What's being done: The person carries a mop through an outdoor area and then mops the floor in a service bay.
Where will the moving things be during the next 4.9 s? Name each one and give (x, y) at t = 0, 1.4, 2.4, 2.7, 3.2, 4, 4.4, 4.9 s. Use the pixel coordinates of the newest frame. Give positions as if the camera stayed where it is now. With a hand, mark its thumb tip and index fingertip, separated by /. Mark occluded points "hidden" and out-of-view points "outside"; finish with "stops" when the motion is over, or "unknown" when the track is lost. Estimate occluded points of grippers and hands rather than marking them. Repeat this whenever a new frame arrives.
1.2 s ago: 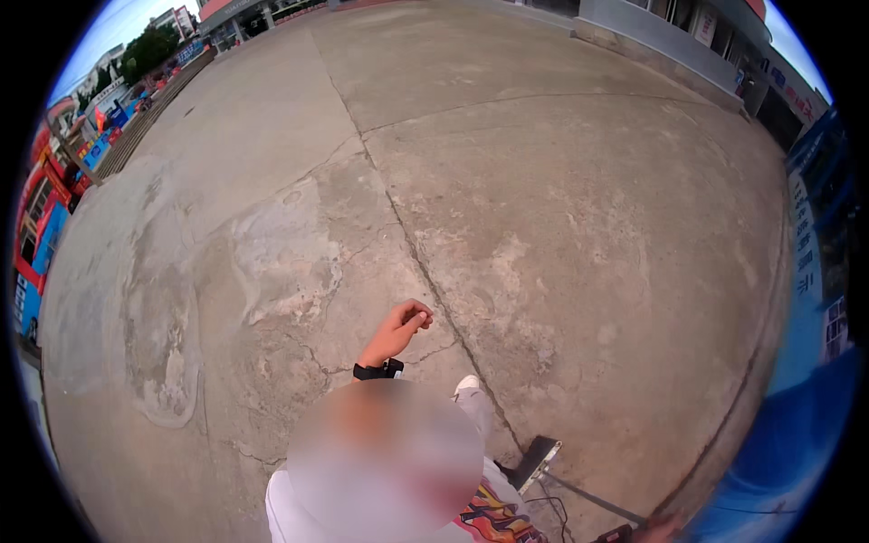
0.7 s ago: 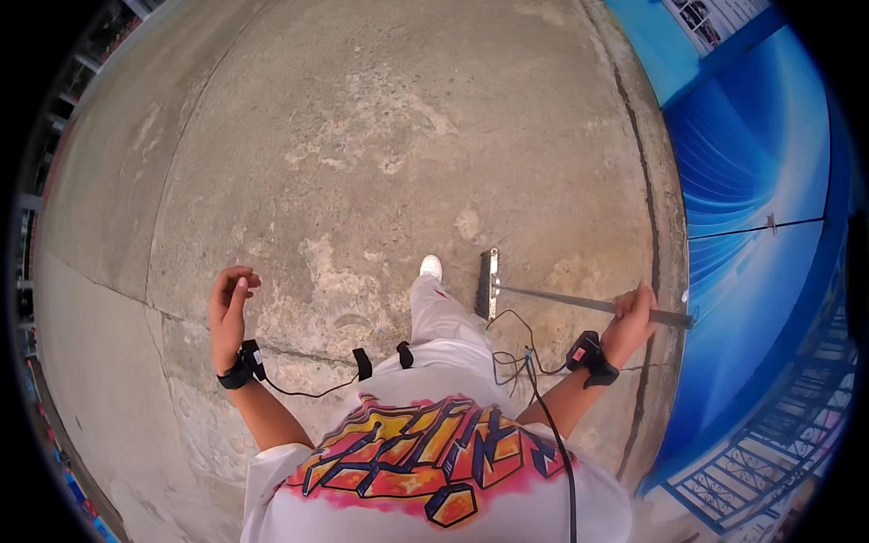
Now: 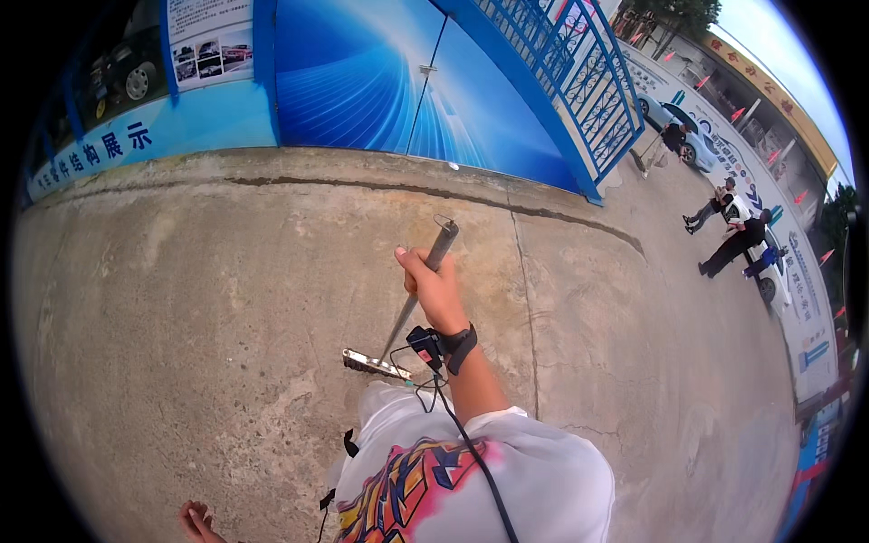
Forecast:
broom with long gray handle: (405, 315) (38, 241) hidden hidden hidden hidden hidden hidden
right hand: (400, 251)/(415, 281) (39, 215)/(40, 221) unknown

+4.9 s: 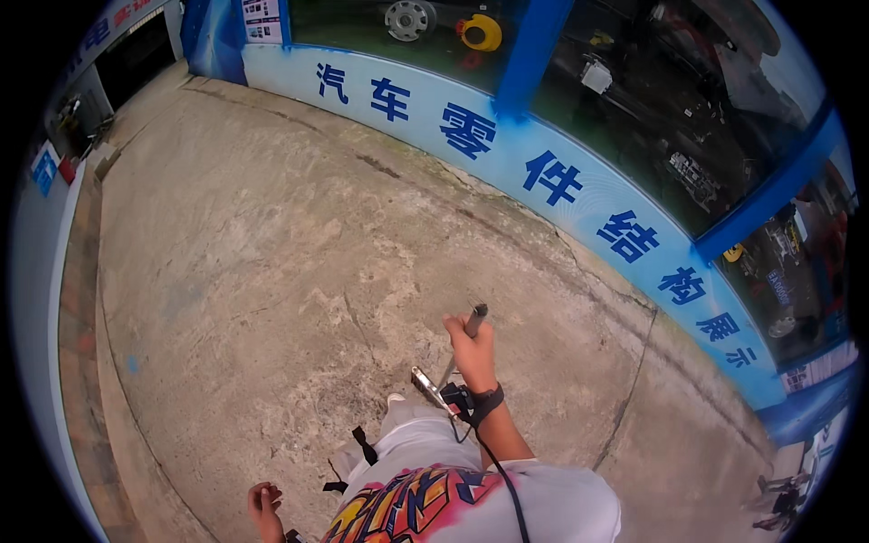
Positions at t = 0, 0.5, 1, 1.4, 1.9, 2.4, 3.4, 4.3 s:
broom with long gray handle: (449, 368) (252, 180) (203, 125) (183, 106) (168, 88) (165, 77) (150, 73) (143, 70)
left hand: (264, 490)/(268, 487) (125, 271)/(129, 272) (125, 192)/(128, 194) (114, 180)/(116, 185) (126, 113)/(127, 114) (120, 119)/(121, 121) (121, 90)/(121, 92) (120, 85)/(121, 86)
right hand: (449, 317)/(456, 341) (271, 149)/(270, 164) (212, 110)/(211, 118) (192, 90)/(191, 95) (175, 79)/(173, 83) (169, 70)/(169, 72) (156, 62)/(156, 64) (147, 64)/(147, 65)

